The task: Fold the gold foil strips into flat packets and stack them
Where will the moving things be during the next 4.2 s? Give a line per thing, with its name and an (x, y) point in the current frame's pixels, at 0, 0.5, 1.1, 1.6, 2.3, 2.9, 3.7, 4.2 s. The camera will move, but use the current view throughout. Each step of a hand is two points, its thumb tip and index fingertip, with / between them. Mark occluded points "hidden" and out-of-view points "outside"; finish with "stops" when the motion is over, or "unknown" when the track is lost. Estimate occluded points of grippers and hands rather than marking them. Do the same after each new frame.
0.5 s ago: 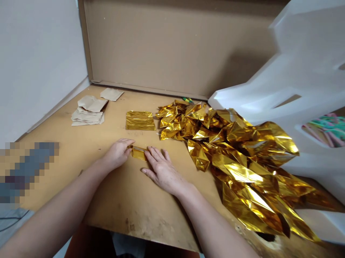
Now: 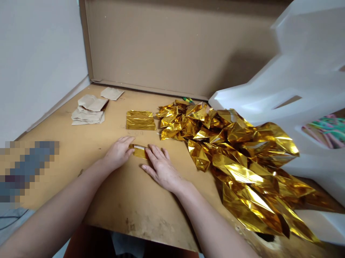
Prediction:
folded gold foil strip: (140, 151) (140, 148) (139, 149) (139, 150) (142, 151) (142, 150) (142, 159) (141, 159)
left hand: (131, 148)/(136, 139) (131, 149)/(136, 146) (133, 151)/(136, 151) (132, 148)/(139, 144) (132, 149)/(137, 149) (132, 149)/(135, 150) (135, 153)/(132, 156) (131, 151)/(131, 151)
right hand: (141, 165)/(143, 149) (141, 162)/(142, 149) (141, 164)/(141, 150) (140, 167)/(137, 152) (149, 161)/(147, 156) (147, 162)/(146, 150) (150, 158)/(146, 158) (152, 160)/(153, 159)

